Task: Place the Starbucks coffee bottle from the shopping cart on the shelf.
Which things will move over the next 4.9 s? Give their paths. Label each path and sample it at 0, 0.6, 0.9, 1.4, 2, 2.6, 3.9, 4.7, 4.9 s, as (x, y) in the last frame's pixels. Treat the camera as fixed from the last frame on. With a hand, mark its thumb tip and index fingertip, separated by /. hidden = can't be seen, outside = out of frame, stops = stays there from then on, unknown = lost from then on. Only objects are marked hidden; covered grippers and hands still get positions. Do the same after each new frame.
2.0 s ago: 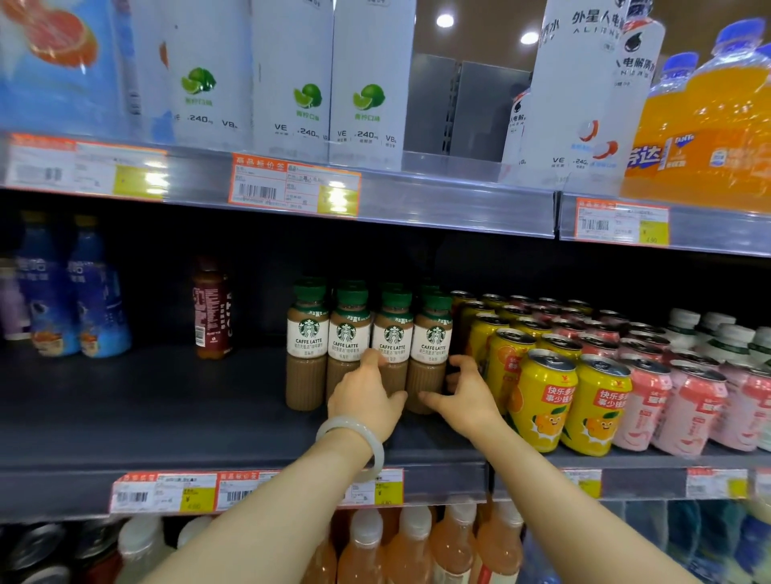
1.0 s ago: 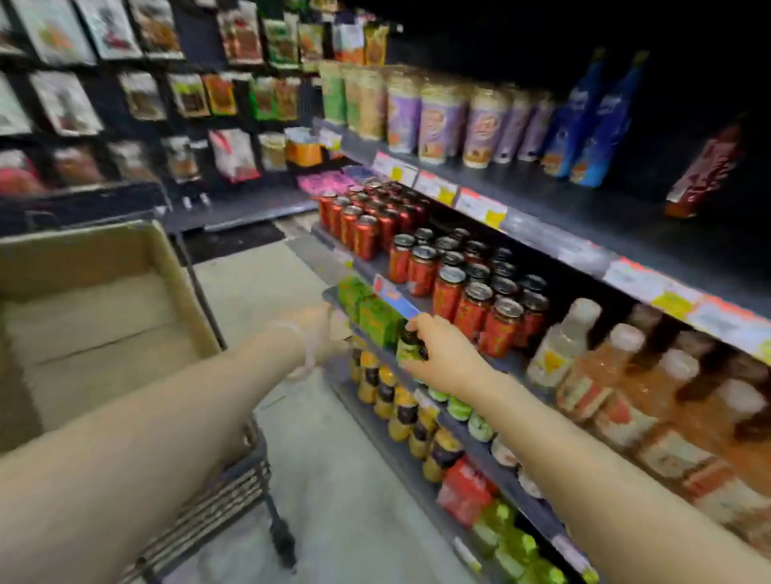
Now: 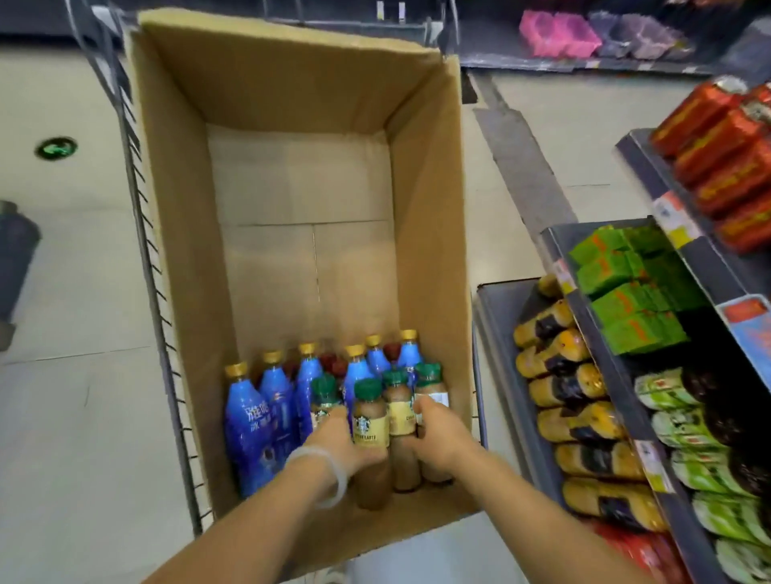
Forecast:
Starbucks bottle with yellow label: (371, 443) (310, 436) (311, 450) (296, 449) (366, 382) hidden hidden hidden hidden
Starbucks bottle with yellow label: (401, 429) (396, 427) (393, 426) (371, 421) (444, 374) hidden hidden hidden hidden
left hand: (387, 454)/(357, 421) (333, 442)/(304, 423) (333, 455)/(304, 438) (321, 462)/(293, 439) (399, 404)/(357, 365) unknown
right hand: (397, 437)/(409, 412) (383, 436)/(408, 410) (369, 421)/(411, 407) (362, 437)/(393, 416) (422, 390)/(446, 357) unknown

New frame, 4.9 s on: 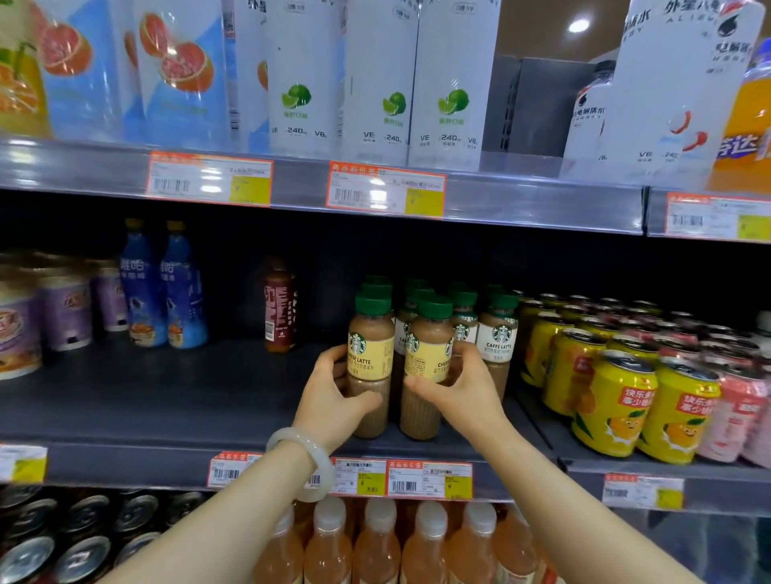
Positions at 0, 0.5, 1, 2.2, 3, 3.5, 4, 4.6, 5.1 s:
left hand: (381, 396)/(354, 344) (383, 405)/(359, 363) (385, 402)/(360, 365) (370, 412)/(345, 366) unknown
right hand: (405, 376)/(436, 339) (408, 406)/(436, 361) (408, 403)/(430, 368) (417, 405)/(439, 367) outside unknown

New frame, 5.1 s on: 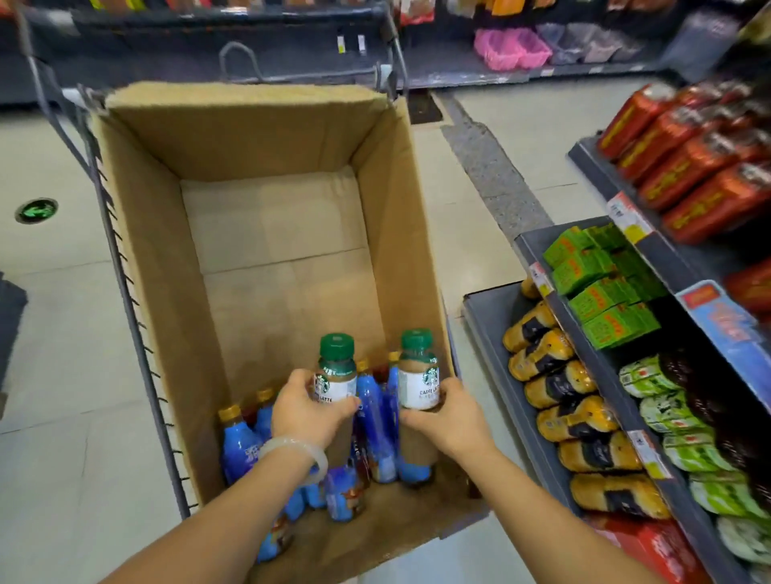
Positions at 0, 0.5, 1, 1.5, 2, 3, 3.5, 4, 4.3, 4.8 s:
Starbucks bottle with white label: (336, 401) outside hidden hidden hidden hidden hidden hidden hidden hidden
Starbucks bottle with white label: (418, 399) outside hidden hidden hidden hidden hidden hidden hidden hidden
left hand: (360, 397)/(329, 385) outside unknown
right hand: (392, 411)/(424, 395) outside unknown

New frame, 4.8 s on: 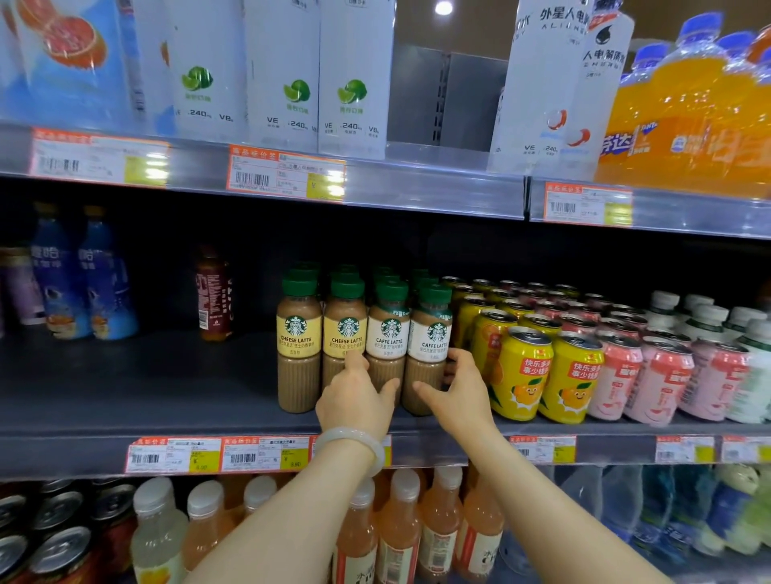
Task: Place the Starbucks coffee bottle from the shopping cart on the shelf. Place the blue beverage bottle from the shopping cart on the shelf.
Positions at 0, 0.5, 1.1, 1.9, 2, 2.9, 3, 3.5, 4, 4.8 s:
left hand: (392, 368)/(363, 356) (360, 447)/(354, 396) outside unknown
right hand: (413, 381)/(442, 347) (395, 426)/(402, 387) outside unknown

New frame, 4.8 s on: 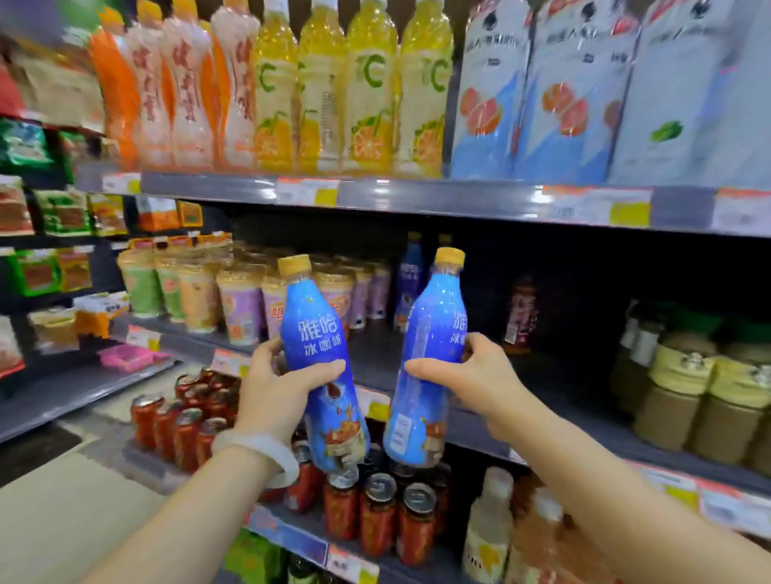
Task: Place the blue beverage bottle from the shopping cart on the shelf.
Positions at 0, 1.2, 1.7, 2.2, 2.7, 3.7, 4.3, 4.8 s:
blue bottle with gold cap: (320, 365) (393, 294) (399, 294) stops
blue bottle with gold cap: (430, 359) (436, 299) (434, 298) stops
left hand: (350, 369)/(313, 337) (405, 303)/(390, 278) (405, 323)/(396, 299) (402, 319)/(395, 298) (402, 320)/(394, 301) (404, 321)/(393, 303) (351, 348)/(341, 323) outside
right hand: (405, 366)/(434, 347) (413, 308)/(448, 295) (419, 325)/(441, 301) (421, 325)/(441, 303) (420, 322)/(442, 303) (418, 324)/(445, 306) (351, 360)/(362, 332) outside

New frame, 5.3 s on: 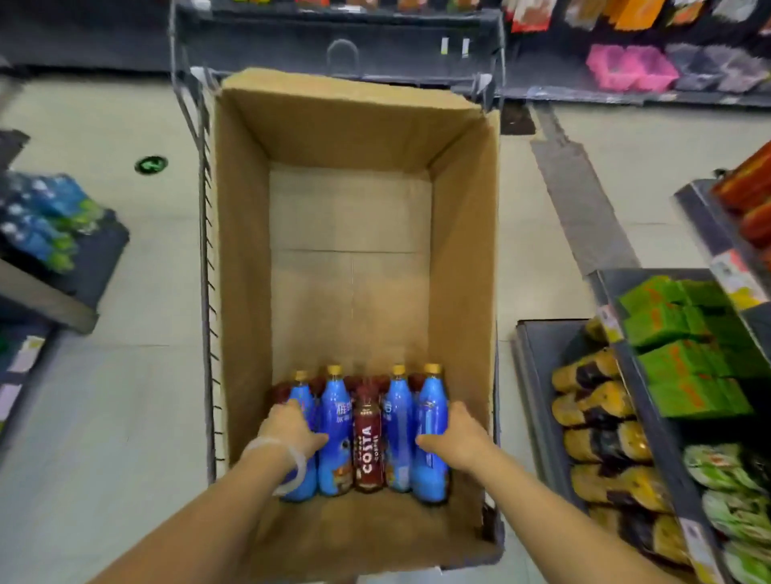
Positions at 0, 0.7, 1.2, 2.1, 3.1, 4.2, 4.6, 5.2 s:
left hand: (329, 435)/(301, 418) (317, 445)/(287, 442) (319, 442)/(291, 430) outside unknown
right hand: (416, 439)/(441, 417) (407, 437)/(443, 431) (411, 432)/(440, 423) outside unknown

